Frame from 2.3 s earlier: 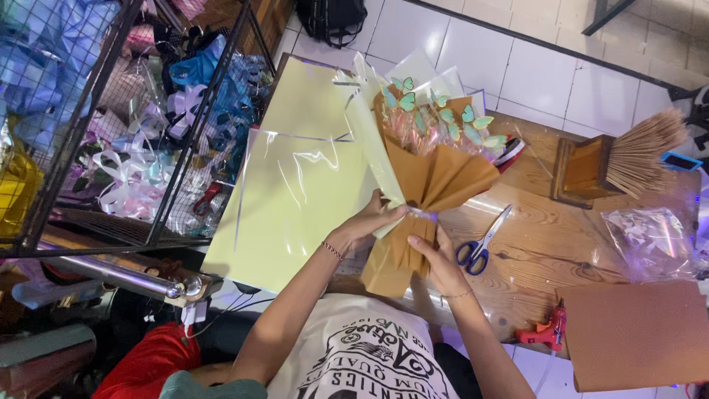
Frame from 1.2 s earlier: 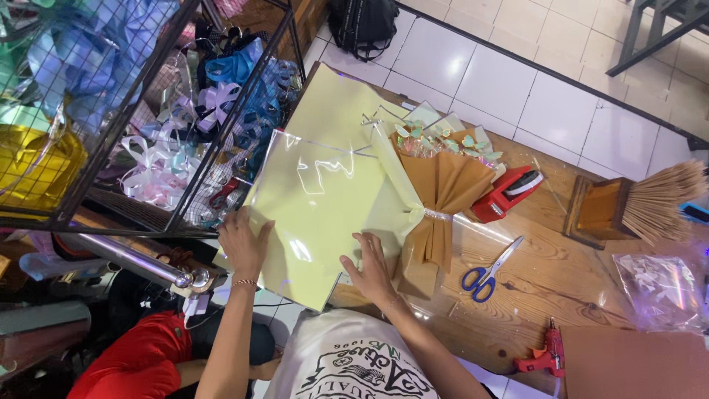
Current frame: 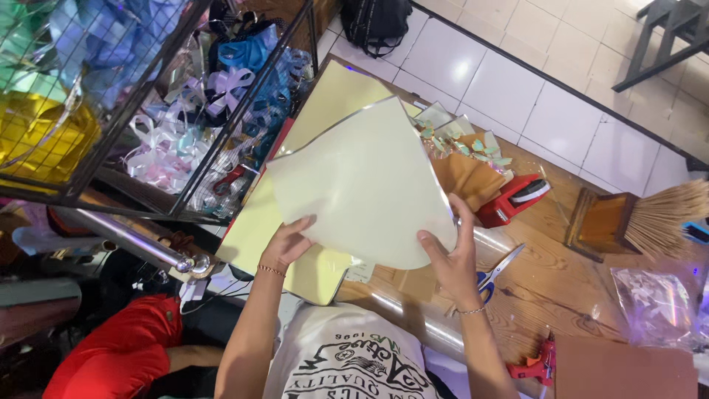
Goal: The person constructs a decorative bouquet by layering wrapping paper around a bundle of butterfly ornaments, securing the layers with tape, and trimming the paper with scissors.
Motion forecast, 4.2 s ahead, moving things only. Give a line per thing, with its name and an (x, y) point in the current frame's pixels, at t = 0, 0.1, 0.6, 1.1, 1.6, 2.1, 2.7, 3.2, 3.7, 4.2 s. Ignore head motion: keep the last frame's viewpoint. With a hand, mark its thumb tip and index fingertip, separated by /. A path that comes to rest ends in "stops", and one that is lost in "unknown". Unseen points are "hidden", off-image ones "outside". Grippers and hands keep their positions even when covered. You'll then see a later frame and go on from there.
cream wrapping sheet with silver edge: (366, 188) (357, 189) (332, 194) (333, 201) (332, 196) (353, 167) (373, 169) (408, 168) (439, 175) (450, 189)
left hand: (308, 226)/(311, 206) (309, 203)/(314, 190) (324, 200)/(328, 203) (324, 201)/(333, 200) (344, 195)/(344, 200) (364, 179)/(361, 179) (388, 179)/(389, 179) (423, 177)/(408, 182) (436, 183)/(424, 188) (404, 192)/(408, 193)
right hand: (421, 233)/(459, 191) (417, 226)/(423, 203) (358, 227)/(347, 221) (351, 231)/(351, 223) (357, 229)/(358, 215) (378, 220)/(384, 201) (399, 229)/(432, 209) (415, 240)/(416, 218) (443, 238)/(457, 218) (473, 250)/(497, 233)

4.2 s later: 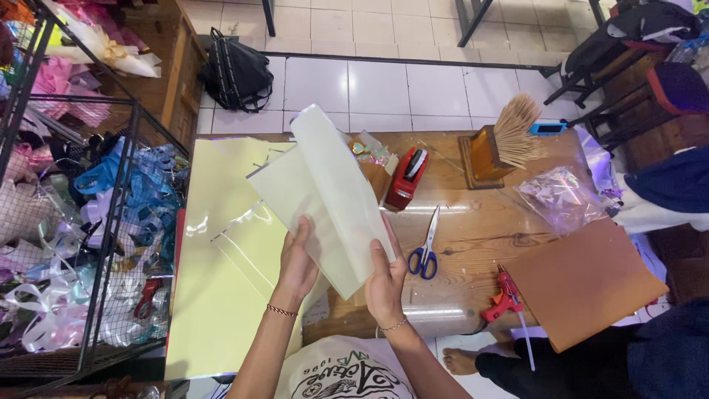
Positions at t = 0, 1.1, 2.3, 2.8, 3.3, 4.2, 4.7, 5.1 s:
cream wrapping sheet with silver edge: (327, 199) (320, 195) (304, 231) (328, 240) (324, 228) (338, 216) (294, 210) (293, 218)
red tape dispenser: (407, 178) (407, 178) (407, 178) (407, 178) (407, 178) (407, 178) (407, 169) (406, 163)
left hand: (302, 220)/(309, 218) (336, 213)/(337, 219) (316, 243)/(324, 232) (323, 241)/(331, 231) (339, 242)/(337, 228) (361, 214)/(341, 225) (313, 211)/(302, 212) (307, 222)/(294, 220)
right hand: (374, 238)/(386, 214) (352, 262)/(332, 244) (340, 295)/(357, 247) (336, 288)/(349, 238) (339, 279)/(350, 229) (356, 268)/(368, 212) (398, 206)/(406, 186) (406, 189)/(405, 186)

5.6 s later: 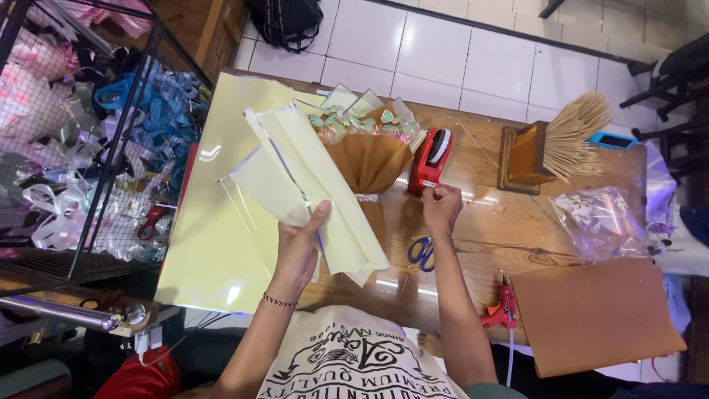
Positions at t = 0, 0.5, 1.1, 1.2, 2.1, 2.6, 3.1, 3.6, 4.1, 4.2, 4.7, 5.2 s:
cream wrapping sheet with silver edge: (310, 191) (325, 205) (348, 214) (349, 215) (310, 194) (322, 181) (318, 170) (307, 192) (310, 191) (318, 198) (356, 231) (420, 238)
red tape dispenser: (430, 162) (430, 177) (430, 177) (430, 177) (434, 158) stops
left hand: (328, 200)/(319, 190) (352, 223)/(339, 205) (384, 233)/(360, 217) (391, 238)/(354, 217) (315, 203)/(312, 196) (329, 186)/(321, 185) (342, 194)/(331, 172) (348, 213)/(347, 244) (330, 208)/(327, 182) (333, 216)/(330, 187) (351, 217)/(349, 198) (306, 184)/(302, 175)
right hand: (427, 188)/(428, 189) (415, 203)/(414, 199) (383, 242)/(417, 188) (380, 247)/(423, 185) (434, 175)/(433, 174) (431, 196)/(434, 198) (380, 230)/(437, 177) (356, 236)/(420, 184) (360, 273)/(405, 217) (404, 259)/(438, 228) (379, 288)/(383, 247) (417, 278)/(424, 245)

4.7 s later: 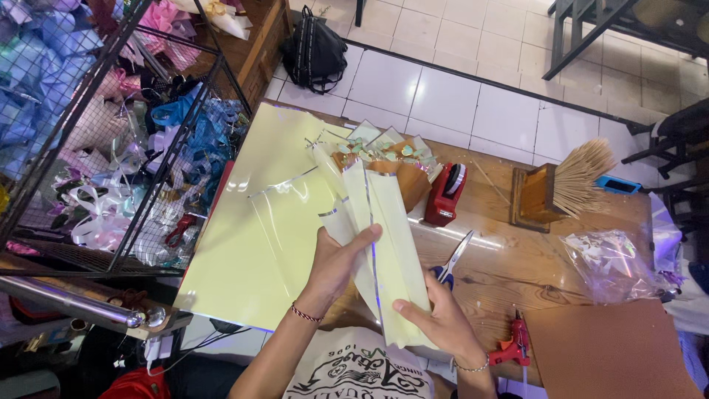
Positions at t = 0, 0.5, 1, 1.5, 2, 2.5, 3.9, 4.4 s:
butterfly bouquet wrapped in brown and cream paper: (397, 177) (397, 177) (391, 185) (373, 188) (361, 205) (363, 203) stops
cream wrapping sheet with silver edge: (379, 246) (433, 266) (457, 278) (441, 277) (425, 222) (413, 215) (415, 220) (416, 223)
left hand: (379, 229)/(375, 214) (333, 203)/(328, 195) (388, 215)/(375, 227) (370, 236)/(372, 235) (357, 272)/(351, 253) (370, 252)/(356, 242) (381, 245)/(363, 242) (365, 259)/(357, 255)
right hand: (396, 304)/(400, 266) (429, 304)/(436, 273) (462, 313)/(473, 285) (445, 312)/(459, 279) (407, 246)/(431, 224) (390, 248)/(410, 225) (389, 251)/(414, 234) (391, 254)/(412, 236)

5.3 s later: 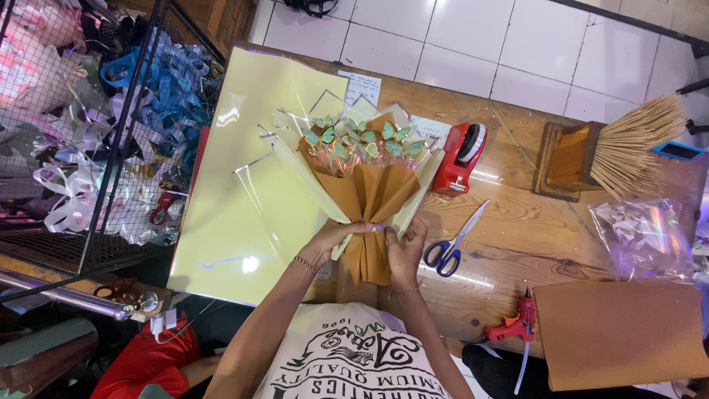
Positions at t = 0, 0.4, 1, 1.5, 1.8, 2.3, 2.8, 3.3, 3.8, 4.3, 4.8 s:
butterfly bouquet wrapped in brown and cream paper: (361, 183) (362, 183) (360, 184) (359, 183) (359, 185) (360, 181) (357, 184) (355, 193) (361, 197) (369, 200) (383, 190)
cream wrapping sheet with silver edge: (417, 197) (411, 201) (407, 192) (409, 189) (409, 190) (418, 184) (415, 186) (447, 197) (474, 221) (480, 229) (481, 227)
left hand: (373, 228)/(365, 223) (376, 228)/(358, 220) (376, 228)/(358, 222) (373, 226)/(354, 219) (371, 229)/(354, 221) (373, 228)/(352, 222) (369, 229)/(351, 217) (363, 273)/(348, 243) (374, 293)/(370, 273) (370, 302)/(365, 281) (383, 298)/(360, 252)
right hand: (390, 229)/(415, 214) (391, 234)/(412, 226) (388, 233)/(392, 228) (384, 230)/(387, 227) (389, 231)/(390, 229) (382, 230)/(388, 225) (378, 228)/(382, 227) (378, 261)/(389, 257) (387, 286)/(394, 253) (393, 286)/(399, 243) (383, 279)/(395, 250)

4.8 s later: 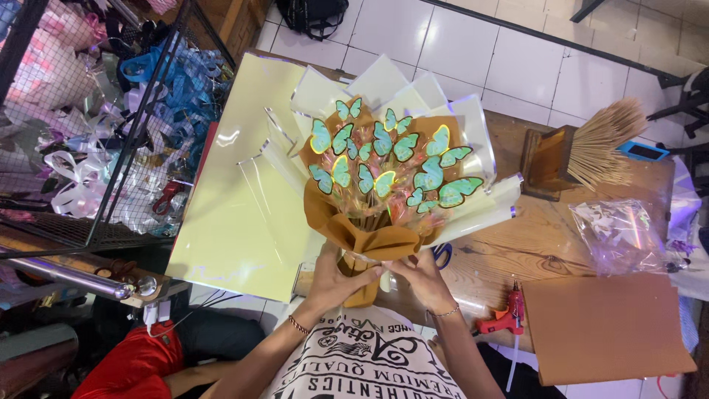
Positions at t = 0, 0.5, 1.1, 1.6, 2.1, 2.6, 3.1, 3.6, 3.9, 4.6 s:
butterfly bouquet wrapped in brown and cream paper: (385, 180) (412, 186) (400, 178) (390, 174) (401, 171) (406, 170) (410, 172) (419, 151) (423, 152) (372, 149)
cream wrapping sheet with silver edge: (476, 213) (487, 245) (479, 229) (472, 223) (453, 231) (388, 232) (382, 192) (380, 160) (386, 155) (290, 160)
left hand: (387, 273)/(365, 233) (387, 269)/(365, 227) (382, 257)/(366, 226) (375, 252)/(360, 217) (366, 243)/(366, 222) (353, 233)/(373, 216) (365, 221)/(371, 207) (378, 203)/(376, 196) (383, 206)/(377, 189) (378, 220)/(382, 204)
right hand: (384, 269)/(394, 243) (384, 269)/(393, 246) (385, 258)/(397, 241) (377, 253)/(391, 225) (397, 241)/(404, 219) (399, 242)/(408, 214) (402, 235)/(405, 212) (399, 214)/(419, 193) (398, 209)/(413, 197) (369, 225)/(390, 217)

